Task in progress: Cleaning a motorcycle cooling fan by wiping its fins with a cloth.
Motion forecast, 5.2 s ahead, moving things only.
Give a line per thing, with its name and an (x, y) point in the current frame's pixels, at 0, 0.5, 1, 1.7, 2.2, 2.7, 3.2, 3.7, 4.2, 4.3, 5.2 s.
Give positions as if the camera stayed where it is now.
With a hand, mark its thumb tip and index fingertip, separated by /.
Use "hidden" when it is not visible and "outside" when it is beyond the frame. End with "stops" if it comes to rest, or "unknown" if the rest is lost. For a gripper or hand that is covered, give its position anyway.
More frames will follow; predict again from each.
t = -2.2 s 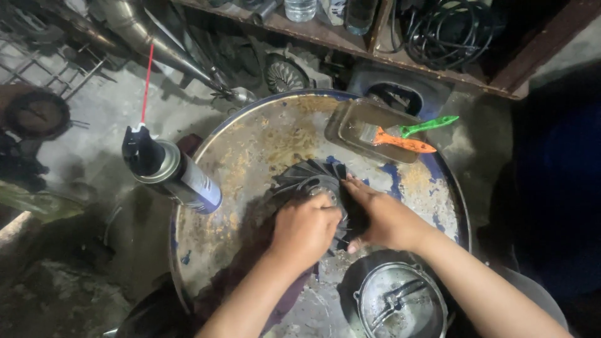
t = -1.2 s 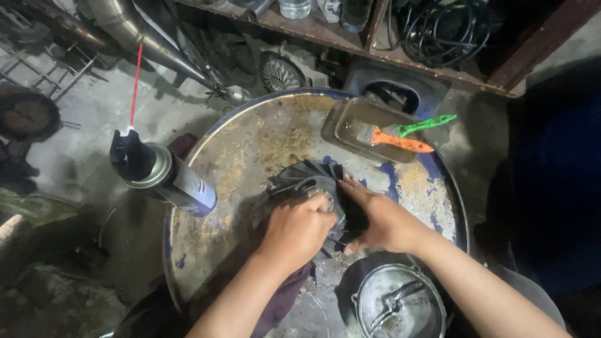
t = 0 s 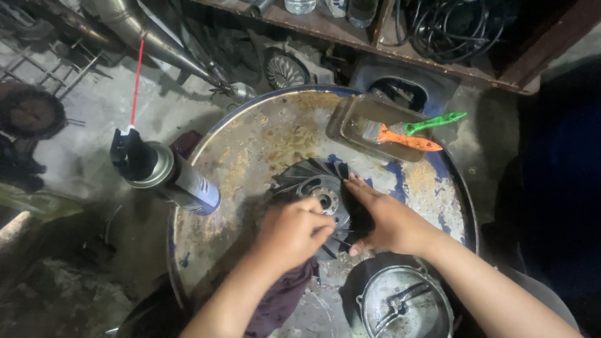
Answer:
dark purple cloth: (282, 291) (276, 286) (270, 283) (272, 285) (276, 288) (282, 295) (279, 296) (245, 285) (250, 286) (255, 285) (285, 289)
left hand: (329, 233)/(334, 230) (316, 225)/(316, 226) (298, 218)/(299, 217) (301, 218)/(301, 219) (305, 224)/(308, 225) (312, 225)/(312, 227) (313, 245)/(314, 245) (318, 262)/(325, 253) (326, 258)/(326, 268) (335, 267)/(334, 275) (300, 232)/(302, 224)
right hand: (346, 259)/(345, 180) (348, 258)/(345, 180) (347, 259)/(344, 181) (348, 259)/(346, 182) (350, 259)/(346, 180) (352, 259)/(347, 180) (366, 246)/(346, 180) (371, 244)/(347, 179) (368, 242)/(347, 180) (370, 241)/(346, 180) (366, 246)/(347, 180)

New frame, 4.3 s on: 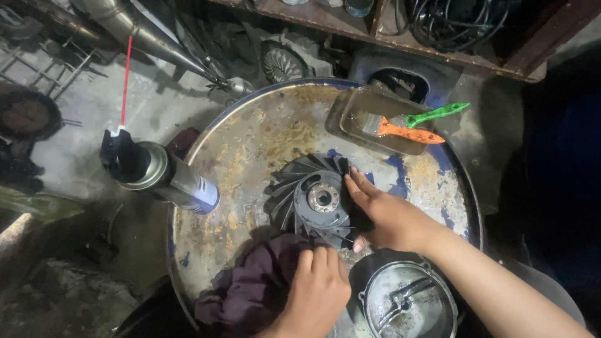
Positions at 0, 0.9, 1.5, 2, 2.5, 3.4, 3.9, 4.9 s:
dark purple cloth: (255, 284) (285, 288) (273, 277) (273, 273) (272, 274) (271, 278) stops
left hand: (336, 264)/(335, 273) (299, 231)/(301, 222) (301, 199)/(303, 197) (303, 196)/(303, 198) (304, 191)/(309, 191) (298, 202)/(301, 195) (302, 195)/(304, 187) (302, 194)/(303, 189)
right hand: (371, 237)/(346, 175) (367, 243)/(347, 175) (344, 249)/(348, 181) stops

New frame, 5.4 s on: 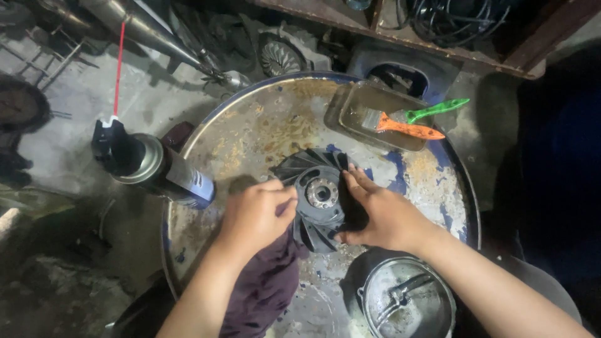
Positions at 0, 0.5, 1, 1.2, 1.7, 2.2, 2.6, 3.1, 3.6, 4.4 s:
dark purple cloth: (267, 282) (270, 286) (272, 295) (262, 282) (275, 290) (277, 293) (272, 290) (273, 288) stops
left hand: (295, 205)/(298, 199) (304, 217)/(311, 208) (312, 234)/(319, 231) (289, 227)/(299, 220) (281, 226)/(293, 202) (281, 248)/(285, 220) (293, 216)/(289, 214) (288, 214)/(280, 214) (281, 232)/(282, 201) (288, 223)/(283, 207)
right hand: (339, 239)/(347, 176) (340, 241)/(348, 177) (354, 245)/(344, 171) stops

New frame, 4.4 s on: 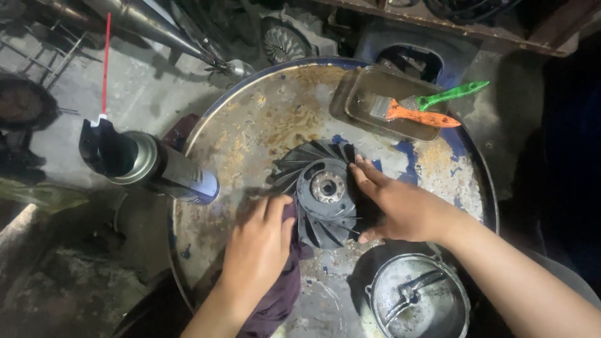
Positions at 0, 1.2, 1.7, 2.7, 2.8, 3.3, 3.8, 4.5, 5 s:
dark purple cloth: (280, 285) (274, 283) (266, 267) (248, 277) (245, 277) (272, 304) (249, 274) stops
left hand: (292, 221)/(287, 205) (287, 224)/(282, 209) (271, 191)/(265, 187) (307, 257)/(302, 268) (308, 255)/(301, 268) (297, 259)/(307, 246) (328, 253)/(326, 235) (323, 263)/(331, 240) (324, 266)/(327, 239)

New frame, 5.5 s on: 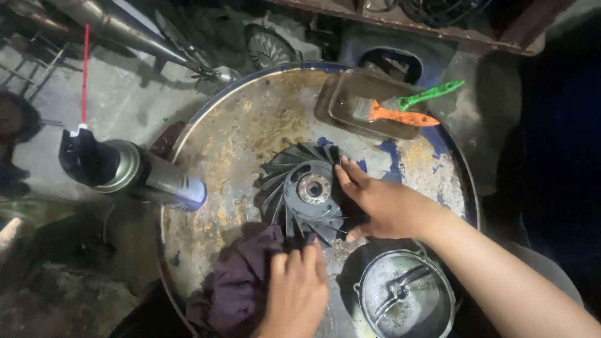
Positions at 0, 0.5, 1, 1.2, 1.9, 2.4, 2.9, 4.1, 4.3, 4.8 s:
dark purple cloth: (239, 278) (223, 287) (244, 281) (239, 282) (267, 303) (259, 285) (262, 307) (225, 289) (224, 289) (260, 280)
left hand: (315, 265)/(316, 239) (304, 261)/(308, 234) (322, 268)/(322, 270) (322, 271)/(321, 245) (302, 237)/(307, 237) (277, 226)/(288, 203) (293, 265)/(303, 251) (299, 234)/(279, 219) (281, 228)/(278, 226) (260, 219)/(261, 219)

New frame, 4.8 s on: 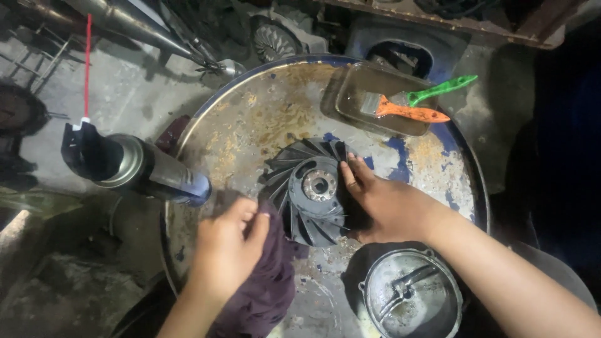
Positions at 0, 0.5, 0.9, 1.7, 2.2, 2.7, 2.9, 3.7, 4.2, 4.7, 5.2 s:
dark purple cloth: (263, 277) (269, 295) (267, 269) (253, 271) (259, 273) (259, 275) (260, 275) (255, 268) (256, 274) (266, 283) (273, 288)
left hand: (263, 216)/(264, 215) (292, 221)/(285, 215) (268, 201)/(269, 183) (246, 208)/(253, 195) (274, 203)/(269, 201) (268, 209)/(271, 195) (276, 205)/(273, 198) (256, 198)/(256, 196) (270, 202)/(271, 190) (276, 233)/(275, 203) (279, 217)/(273, 212)

